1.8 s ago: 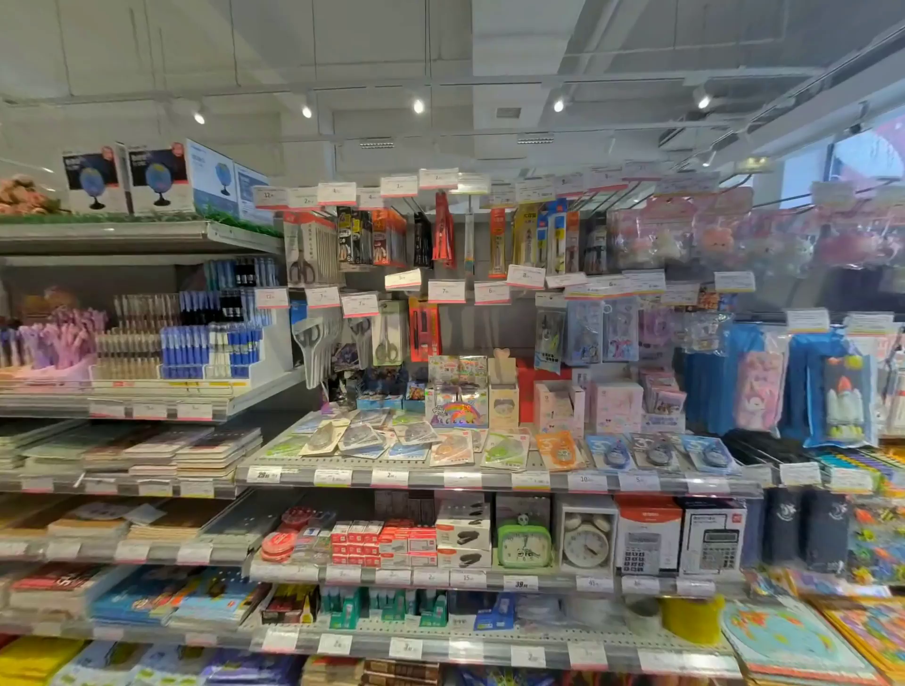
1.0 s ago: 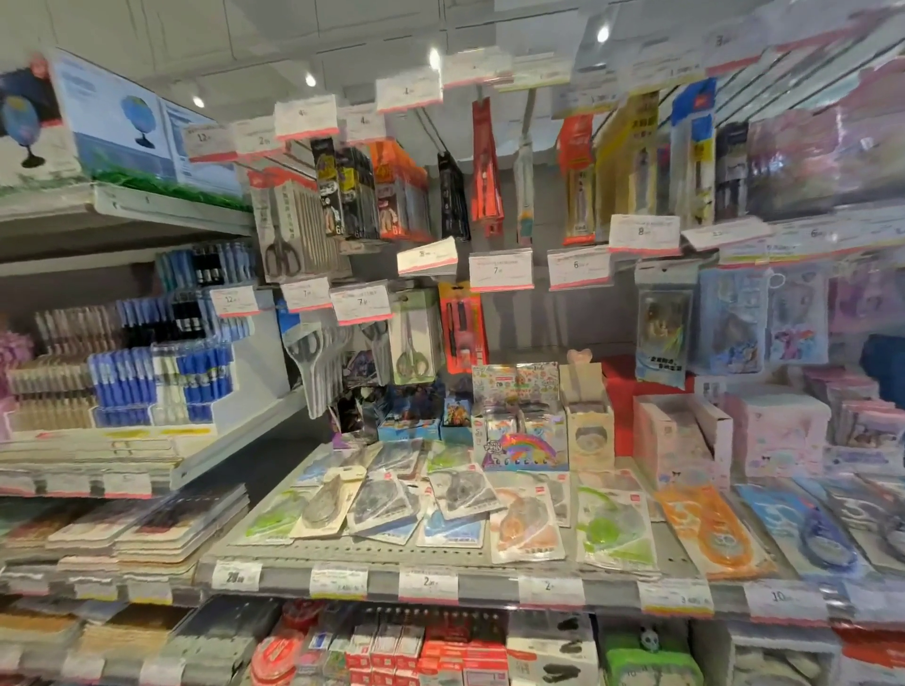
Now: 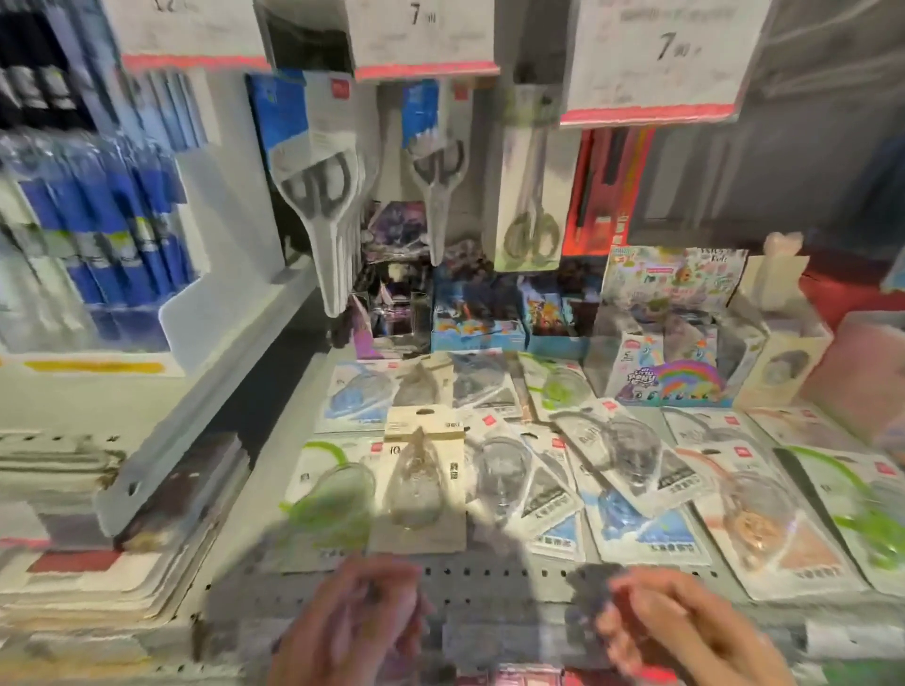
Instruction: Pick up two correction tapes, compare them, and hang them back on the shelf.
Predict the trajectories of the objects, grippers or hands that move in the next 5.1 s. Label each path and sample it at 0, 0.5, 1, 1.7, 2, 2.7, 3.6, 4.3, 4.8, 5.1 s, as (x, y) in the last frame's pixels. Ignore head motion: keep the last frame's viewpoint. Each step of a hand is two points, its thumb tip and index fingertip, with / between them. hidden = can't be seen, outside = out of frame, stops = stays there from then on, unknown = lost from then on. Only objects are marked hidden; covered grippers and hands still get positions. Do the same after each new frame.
beige 40m correction tape pack: (419, 481) (419, 481) (415, 466) (426, 347) (505, 363) (499, 367) (670, 390) outside outside outside
beige 40m correction tape pack: (421, 385) (421, 385) (421, 385) (423, 389) (423, 391) (447, 352) (559, 370) outside outside outside

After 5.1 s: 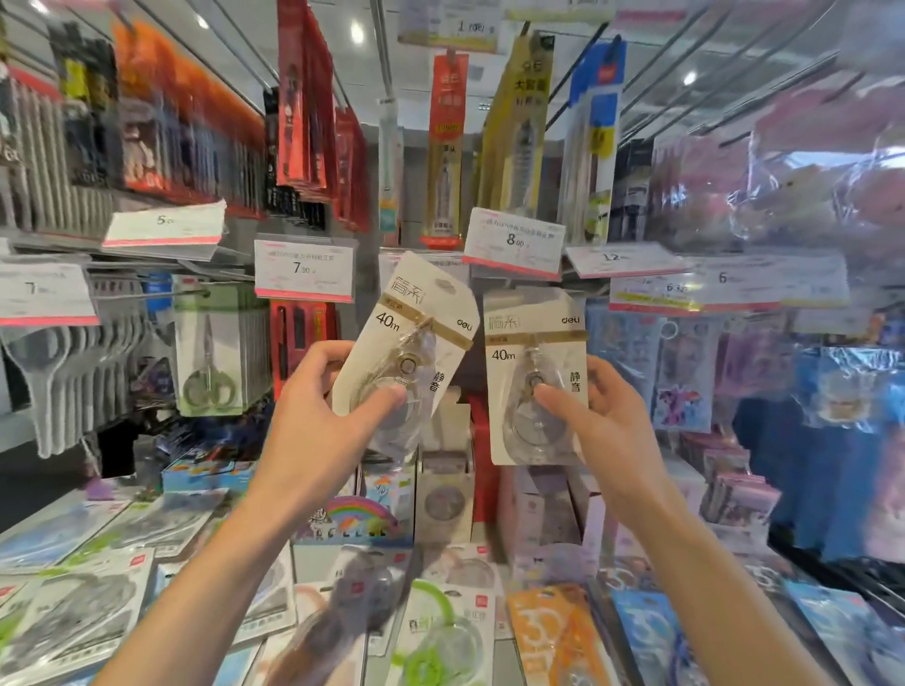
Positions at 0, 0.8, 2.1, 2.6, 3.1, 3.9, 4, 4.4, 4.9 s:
beige 40m correction tape pack: (536, 376) (547, 348) (500, 351) (494, 344) (487, 336) hidden hidden hidden hidden
beige 40m correction tape pack: (406, 356) (428, 315) (413, 338) (481, 377) (541, 395) (529, 357) (521, 359) (503, 350) (490, 346)
left hand: (402, 387)/(373, 358) (417, 351)/(387, 315) (405, 371)/(373, 341) (466, 403)/(443, 377) (445, 325)/(444, 317) (436, 300)/(433, 288) (436, 302)/(434, 290) (481, 346)/(450, 324) (485, 345)/(470, 328)
right hand: (537, 388)/(548, 362) (547, 366)/(559, 343) (505, 358)/(506, 346) (498, 406)/(490, 400) (562, 414)/(556, 398) (547, 366)/(544, 353) (538, 368)/(542, 351) (510, 363)/(541, 341) (502, 350)/(501, 346)

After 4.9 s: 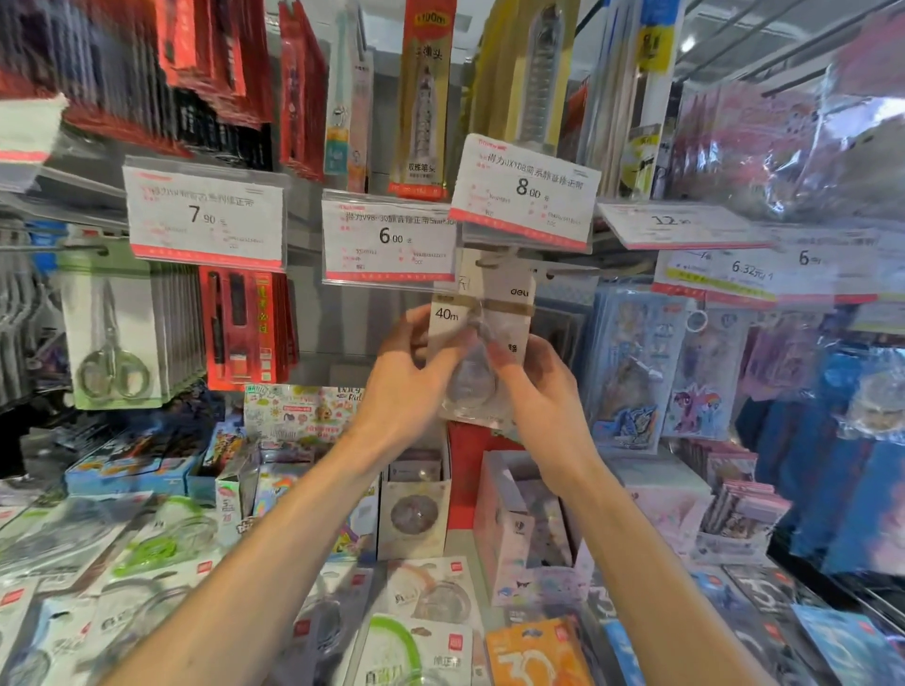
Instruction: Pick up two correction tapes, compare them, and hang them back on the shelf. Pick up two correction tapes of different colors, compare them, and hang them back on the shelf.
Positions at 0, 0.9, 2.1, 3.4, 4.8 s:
grey correction tape pack: (57, 530) (57, 530) (57, 530) (35, 543) (63, 543)
left hand: (470, 333)/(452, 310) outside outside outside outside
right hand: (493, 340)/(491, 335) outside outside outside/(48, 505) outside/(101, 518)

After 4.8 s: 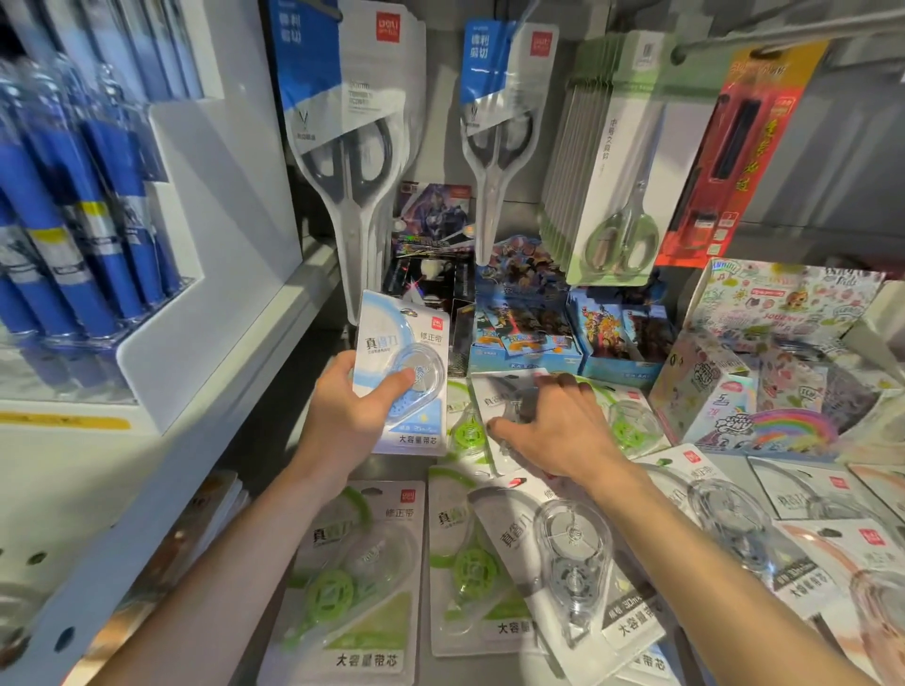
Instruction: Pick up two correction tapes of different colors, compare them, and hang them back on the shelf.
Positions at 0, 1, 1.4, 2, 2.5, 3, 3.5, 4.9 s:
blue correction tape pack: (402, 375) (387, 356) (498, 346) outside outside outside outside outside
grey correction tape pack: (518, 417) (460, 370) (647, 357) outside outside outside outside outside
left hand: (409, 372)/(393, 360) (420, 367)/(398, 337) (522, 360)/(496, 312) outside outside outside outside outside
right hand: (489, 421)/(535, 395) (468, 386)/(480, 356) (641, 397)/(656, 354) outside outside outside outside outside

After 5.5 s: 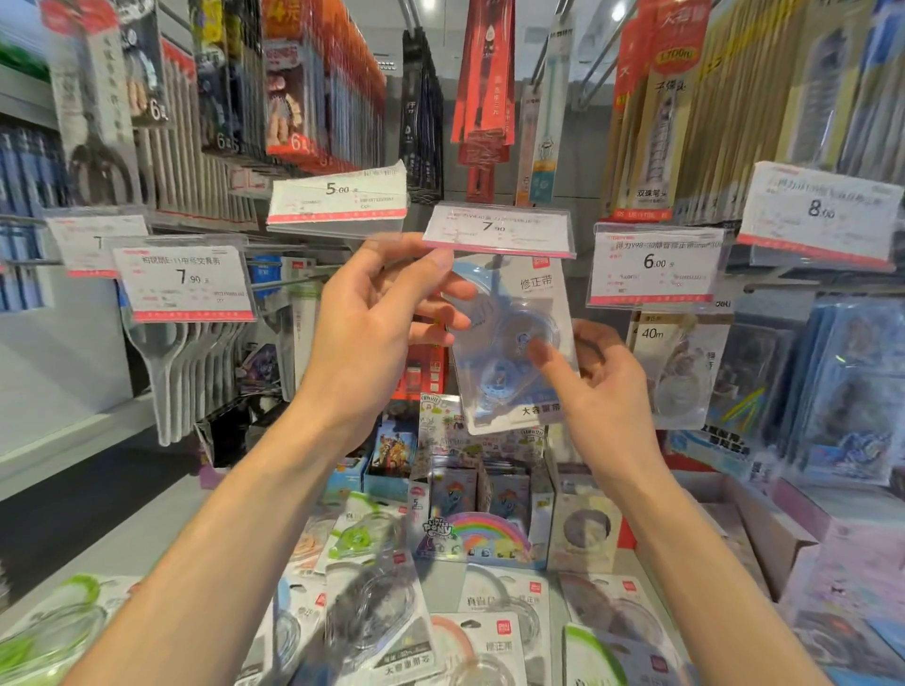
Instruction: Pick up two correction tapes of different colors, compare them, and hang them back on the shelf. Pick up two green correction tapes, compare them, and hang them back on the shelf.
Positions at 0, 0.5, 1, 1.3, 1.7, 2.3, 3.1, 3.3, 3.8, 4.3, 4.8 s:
blue correction tape pack: (512, 342) (499, 340) (492, 336) stops
green correction tape pack: (57, 629) (57, 629) (57, 629) (57, 629) (57, 629) (41, 645) (110, 551) (107, 548) (87, 556) (68, 569) (76, 570)
grey correction tape pack: (378, 620) (378, 620) (378, 620) (378, 620) (378, 620) (378, 620) (378, 620) (378, 620) (354, 646) (296, 587) (295, 595)
left hand: (441, 255)/(442, 255) (442, 287)/(442, 282) (351, 490)/(355, 476) (210, 592)/(210, 591) outside (48, 657)/(70, 602) (85, 564)/(123, 531) (97, 560)/(118, 537) (86, 563)/(97, 538) (74, 584)/(88, 555) (79, 585)/(112, 547)
right hand: (533, 341)/(556, 325) (517, 346)/(527, 357) (548, 528)/(542, 528) (471, 621)/(459, 629) (244, 641)/(222, 654) (114, 600)/(101, 601) (120, 536)/(158, 521) (176, 547)/(220, 527) (166, 634)/(267, 612) (137, 577)/(200, 548) (112, 629)/(212, 572)

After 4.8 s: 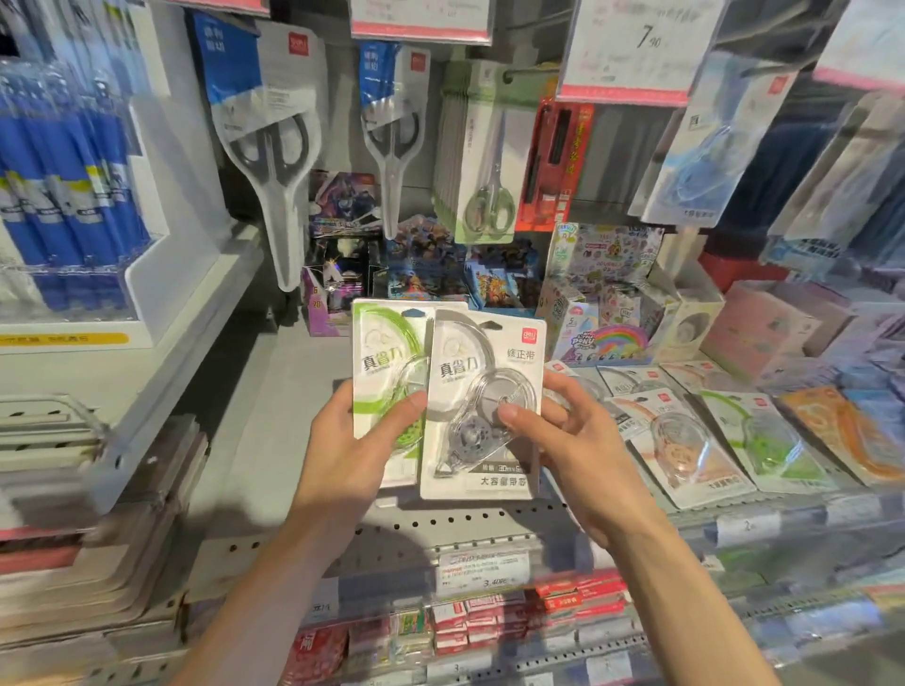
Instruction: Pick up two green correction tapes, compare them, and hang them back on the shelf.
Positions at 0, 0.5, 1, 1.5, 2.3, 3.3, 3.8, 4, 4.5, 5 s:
green correction tape pack: (394, 392) (639, 314) (764, 213) (830, 146) (828, 131) (789, 206) (784, 151) (784, 150) (717, 154) (711, 151)
grey correction tape pack: (484, 405) (668, 332) (745, 261) (755, 204) (766, 158) (829, 107) hidden hidden hidden hidden
left hand: (421, 400)/(407, 370) (651, 333)/(626, 299) (775, 229)/(764, 198) (855, 161)/(815, 116) (858, 149)/(819, 102) (798, 129)/(780, 99) (904, 66)/outside (892, 74)/outside (857, 96)/(860, 67) (675, 190)/(682, 169)
right hand: (504, 420)/(514, 378) (784, 339)/(764, 304) (887, 259)/(862, 231) (848, 199)/(857, 164) (796, 142)/(806, 125) (830, 202)/(813, 190) (824, 147)/(830, 127) (822, 137)/(835, 121) (759, 143)/(733, 153) (723, 235)/(708, 231)

